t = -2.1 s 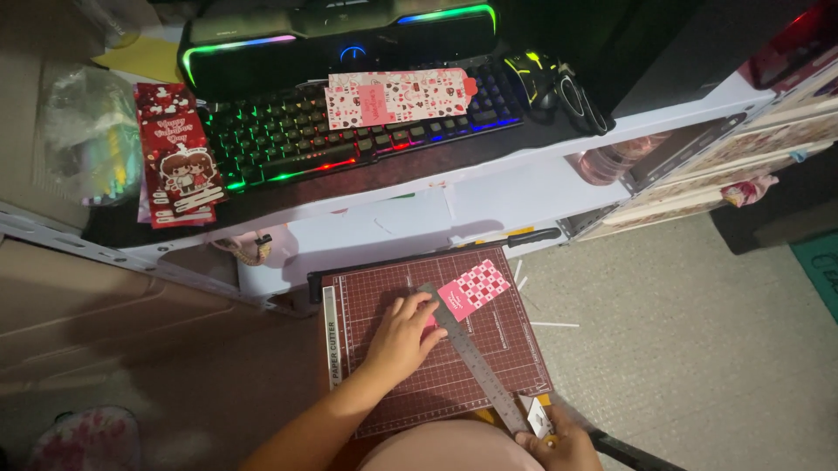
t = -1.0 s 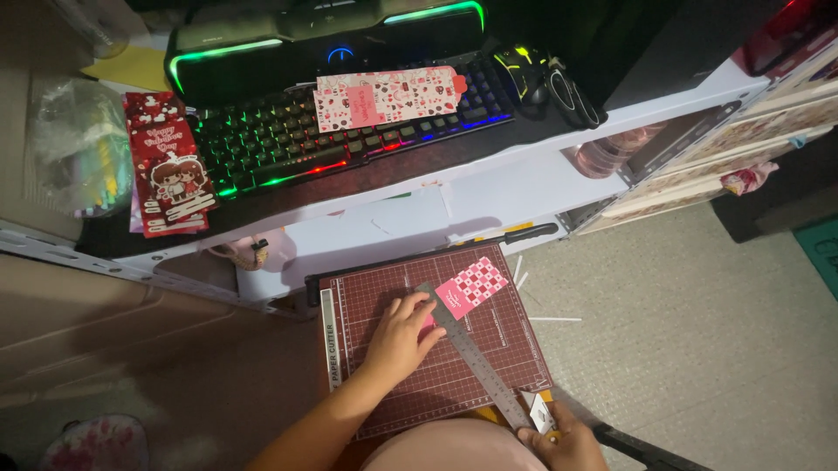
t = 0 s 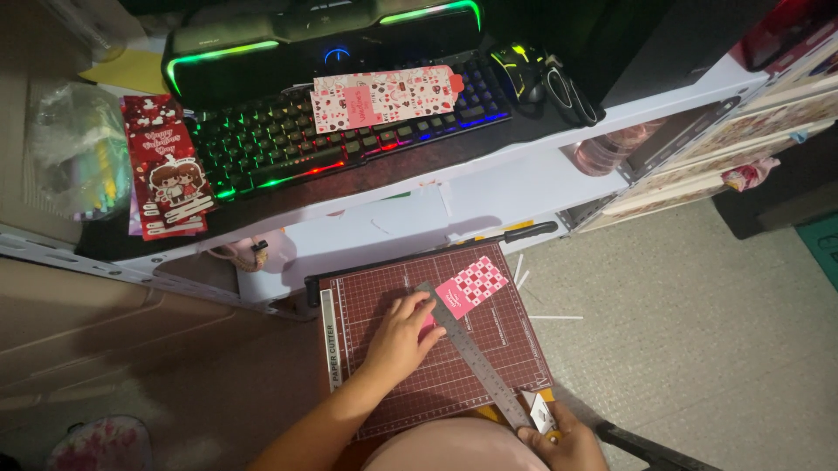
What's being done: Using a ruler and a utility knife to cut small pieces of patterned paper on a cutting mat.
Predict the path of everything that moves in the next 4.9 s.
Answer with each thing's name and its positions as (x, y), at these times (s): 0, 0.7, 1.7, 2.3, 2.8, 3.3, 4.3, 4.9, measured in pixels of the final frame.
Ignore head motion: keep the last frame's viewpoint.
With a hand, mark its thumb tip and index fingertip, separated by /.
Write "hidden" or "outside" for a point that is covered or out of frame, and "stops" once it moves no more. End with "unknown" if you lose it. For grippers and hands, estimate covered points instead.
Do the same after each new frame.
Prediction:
yellow utility knife: (545, 420) (545, 421) (544, 421) (549, 414) (505, 336) (495, 332) stops
right hand: (522, 430)/(530, 401) (522, 431)/(531, 402) (521, 430)/(529, 404) (527, 419)/(539, 396) (471, 309)/(479, 290) (455, 301)/(460, 302) (452, 301)/(458, 304) (444, 298)/(450, 303)

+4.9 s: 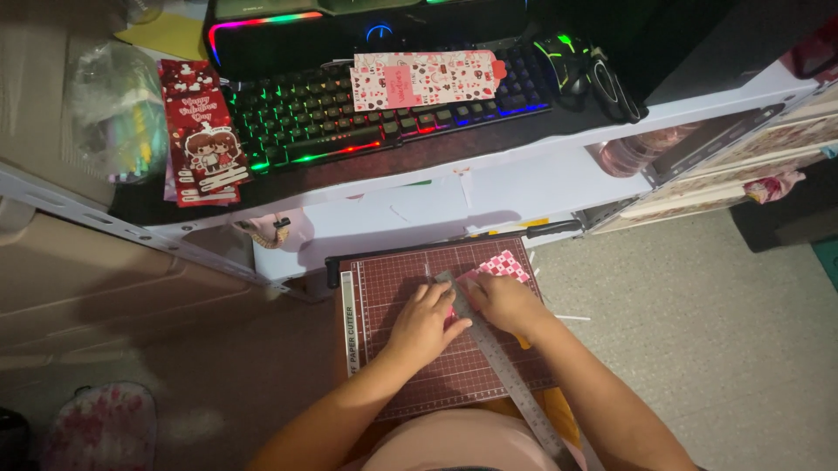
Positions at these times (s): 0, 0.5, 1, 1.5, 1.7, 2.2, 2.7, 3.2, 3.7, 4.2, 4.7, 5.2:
steel ruler: (504, 368) (505, 371) (507, 374) (506, 373) (507, 374) (504, 369) (527, 347) (514, 358) stops
yellow utility knife: (509, 327) (515, 337) (526, 357) (527, 362) (528, 365) (554, 399) (586, 399) (572, 406) stops
left hand: (467, 324)/(453, 293) (467, 325)/(453, 299) (466, 322)/(456, 302) (467, 323)/(455, 302) (467, 323)/(454, 300) (463, 319)/(454, 284) (459, 320)/(454, 283) (463, 319)/(458, 294) (481, 310)/(470, 276) stops
right hand: (466, 288)/(471, 294) (470, 300)/(478, 302) (485, 318)/(493, 320) (489, 322)/(496, 323) (489, 324)/(496, 323) (533, 407)/(537, 382) (561, 399)/(566, 384) (549, 410)/(549, 392) (546, 407)/(547, 384) (545, 411)/(556, 385) (545, 412)/(557, 376) (544, 413)/(551, 393)

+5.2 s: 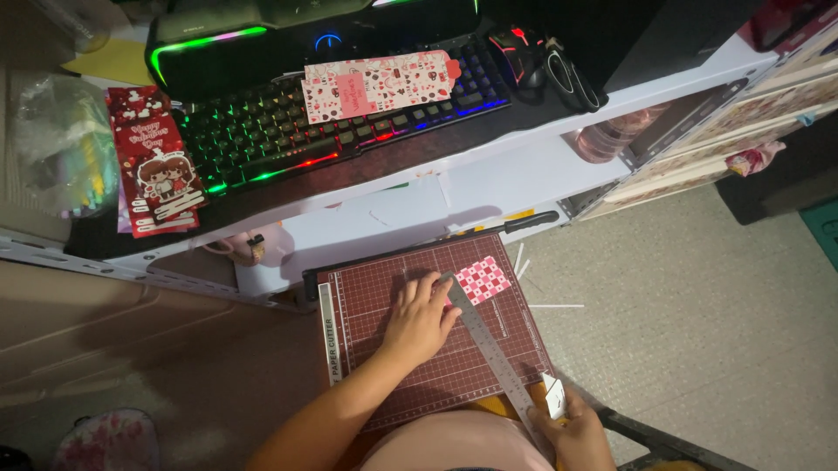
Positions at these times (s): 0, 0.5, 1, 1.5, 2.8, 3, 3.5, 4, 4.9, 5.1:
steel ruler: (499, 361) (499, 362) (499, 363) (498, 365) (503, 373) (503, 373) (506, 373) (507, 378) (493, 342) (505, 321)
yellow utility knife: (557, 404) (556, 405) (556, 405) (552, 406) (508, 328) (508, 328) (512, 326) (526, 348) (535, 389) (546, 373)
pink checkered paper card: (453, 292) (454, 292) (454, 292) (455, 292) (466, 281) (465, 282) (467, 281) (462, 286) (441, 292) (419, 275)
left hand: (460, 310)/(450, 278) (460, 310)/(451, 279) (460, 310)/(451, 279) (461, 310)/(452, 280) (458, 315)/(450, 285) (457, 315)/(449, 286) (459, 316)/(452, 290) (460, 312)/(451, 292) (443, 319)/(430, 259) (414, 297)/(400, 246)
right hand: (531, 411)/(537, 389) (532, 411)/(536, 391) (531, 410)/(539, 389) (529, 411)/(544, 379) (466, 286)/(471, 289) (467, 285)/(471, 288) (466, 287)/(472, 286) (481, 304)/(485, 308) (507, 402)/(523, 373) (518, 382)/(536, 375)

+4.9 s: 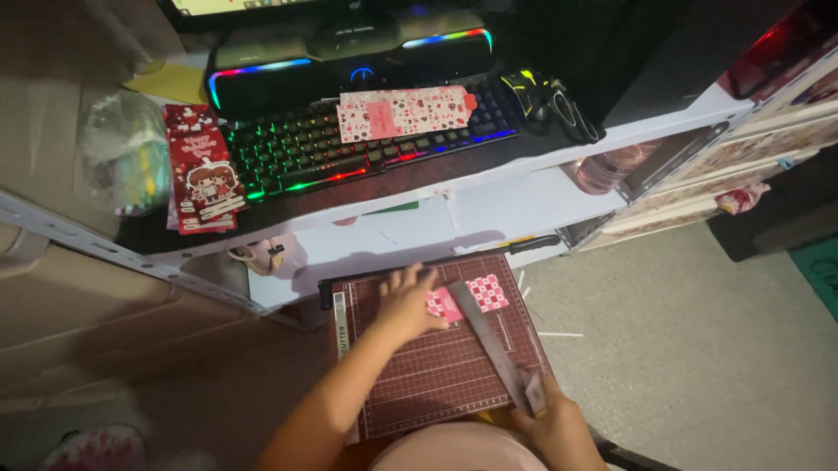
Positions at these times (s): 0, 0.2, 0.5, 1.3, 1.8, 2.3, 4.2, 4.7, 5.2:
steel ruler: (496, 353) (508, 332) (495, 313) (489, 313) (481, 310) (479, 307) hidden hidden hidden
yellow utility knife: (537, 399) (547, 384) (536, 359) (531, 357) (523, 350) (521, 349) hidden hidden hidden
pink checkered paper card: (448, 302) (427, 288) (412, 273) (404, 255) (179, 136) (226, 156) stops
white paper card with red hearts and pink label: (405, 113) (405, 113) (405, 113) (405, 113) (405, 113) (405, 113) hidden hidden (486, 272)
left hand: (450, 327)/(439, 271) (422, 307)/(410, 260) (395, 287)/(400, 258) (383, 265)/(374, 263) (189, 166)/(166, 140) (368, 136)/(354, 95) unknown
right hand: (510, 411)/(525, 385) (520, 392)/(537, 386) (509, 368)/(523, 357) (504, 368)/(518, 348) (498, 363)/(515, 336) (496, 361)/(523, 328) unknown

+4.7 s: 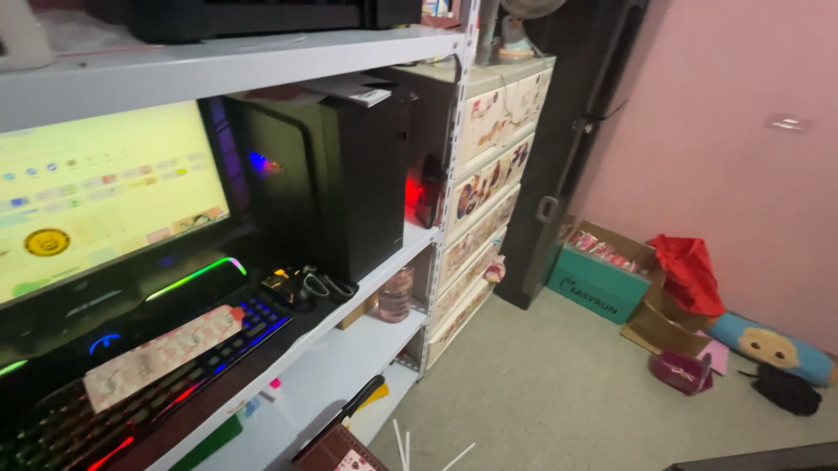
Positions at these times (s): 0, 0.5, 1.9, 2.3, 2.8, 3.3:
white paper card with red hearts and pink label: hidden (326, 447) outside stops

